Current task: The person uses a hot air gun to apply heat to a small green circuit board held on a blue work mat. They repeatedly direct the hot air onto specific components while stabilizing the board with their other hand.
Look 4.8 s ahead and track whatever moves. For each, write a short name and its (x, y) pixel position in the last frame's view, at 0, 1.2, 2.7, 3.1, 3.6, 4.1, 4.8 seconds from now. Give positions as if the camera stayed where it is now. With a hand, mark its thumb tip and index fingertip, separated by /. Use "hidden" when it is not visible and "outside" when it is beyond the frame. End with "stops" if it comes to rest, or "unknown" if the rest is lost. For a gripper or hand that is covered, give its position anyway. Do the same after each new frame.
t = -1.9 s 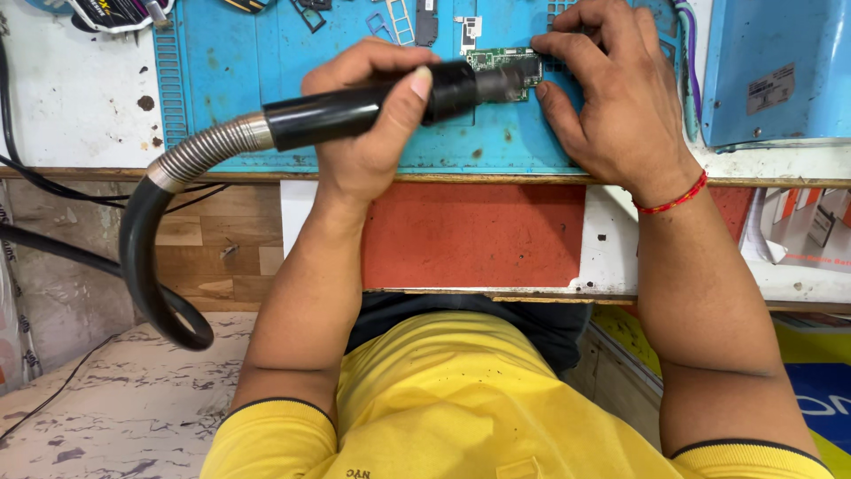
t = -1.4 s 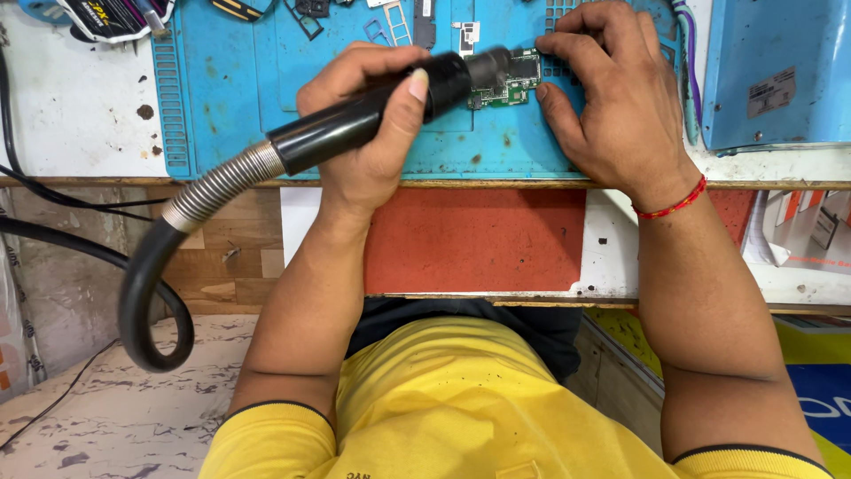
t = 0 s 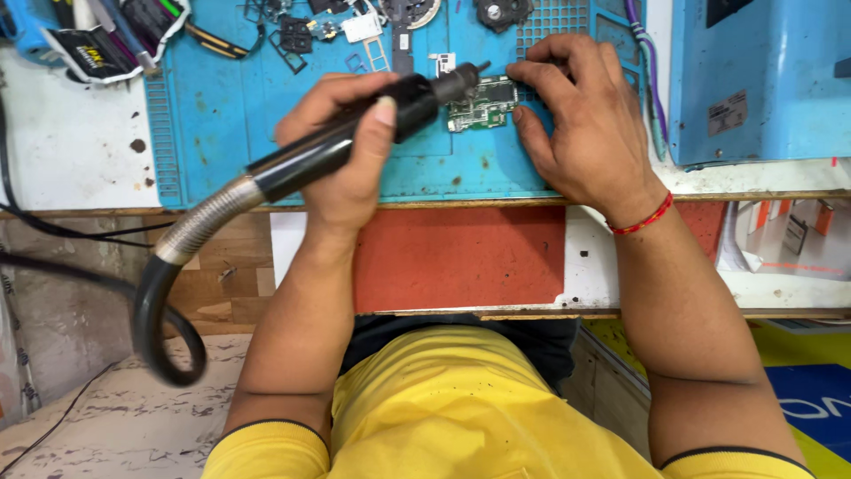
left hand: (389, 114)/(390, 93) (399, 123)/(399, 102) (393, 122)/(398, 106) (398, 118)/(400, 100) (399, 119)/(397, 100) (406, 128)/(403, 108) (402, 123)/(394, 96)

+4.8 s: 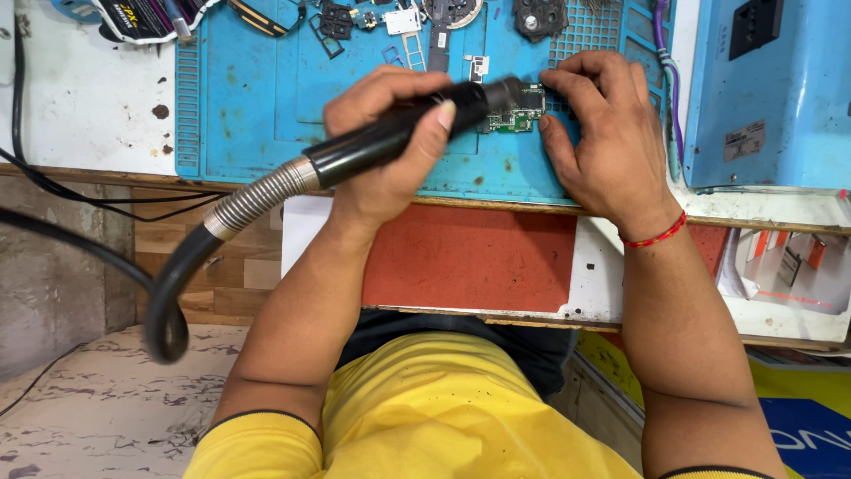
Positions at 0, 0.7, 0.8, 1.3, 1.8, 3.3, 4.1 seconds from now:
black hot air gun with hose: (388, 137) (351, 95) (382, 25) outside outside outside outside
left hand: (448, 112)/(441, 85) (431, 68)/(453, 35) (473, 5)/outside (536, 18)/(516, 13) (550, 27)/(522, 16) (553, 17)/(532, 16) (557, 22)/(526, 24)

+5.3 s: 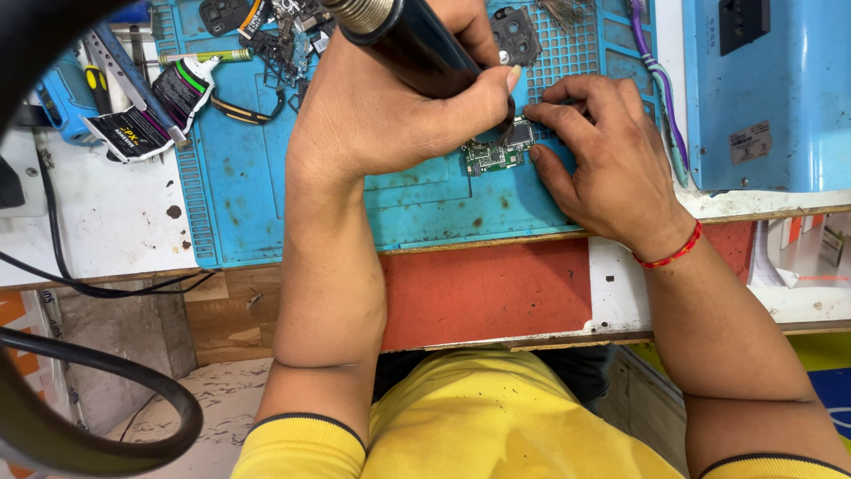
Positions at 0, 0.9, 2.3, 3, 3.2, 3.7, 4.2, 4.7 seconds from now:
black hot air gun with hose: (425, 53) (429, 58) (429, 62) (434, 69) (427, 64) (431, 64) (368, 61) (391, 66)
left hand: (516, 79)/(487, 76) (513, 92)/(482, 81) (508, 91)/(485, 80) (512, 95)/(484, 86) (510, 91)/(482, 77) (505, 92)/(486, 78) (467, 72)/(457, 55) (495, 72)/(479, 49)
right hand: (532, 154)/(529, 113) (534, 154)/(529, 115) (530, 156)/(527, 116) (530, 156)/(526, 116) (530, 157)/(527, 117) (535, 157)/(531, 118) (542, 388)/(528, 380) outside/(485, 463)

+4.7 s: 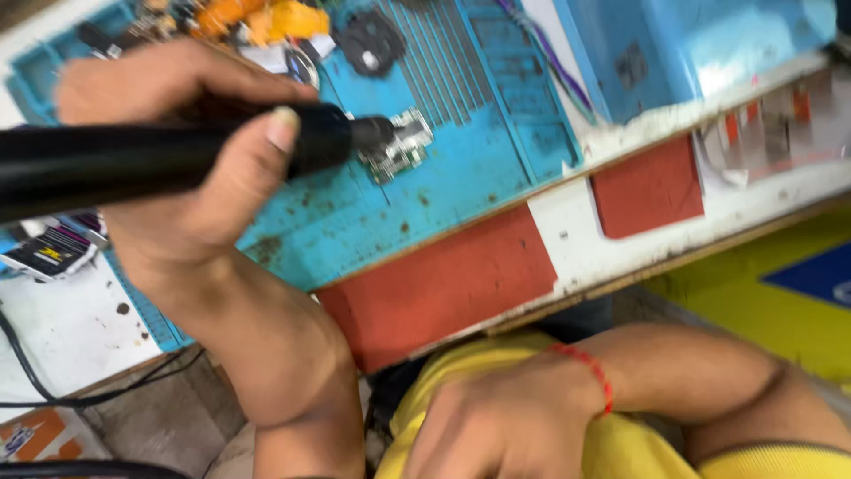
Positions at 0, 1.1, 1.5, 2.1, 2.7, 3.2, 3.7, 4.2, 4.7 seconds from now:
black hot air gun with hose: (166, 157) (194, 144) (180, 149) (194, 128) (215, 106) (214, 113) (225, 104) (220, 104) (238, 108)
left hand: (281, 119)/(269, 96) (292, 139)/(286, 120) (282, 142)/(278, 128) (301, 115)/(286, 119) (314, 111)/(292, 114) (314, 111)/(296, 120) (316, 106)/(292, 108) (317, 106)/(298, 107) (325, 107)/(299, 101)
right hand: outside/(456, 475) outside/(503, 472) (534, 379)/(520, 333) (428, 149)/(395, 108) (423, 148)/(396, 109) (421, 147)/(395, 110) (423, 148)/(396, 109) stops

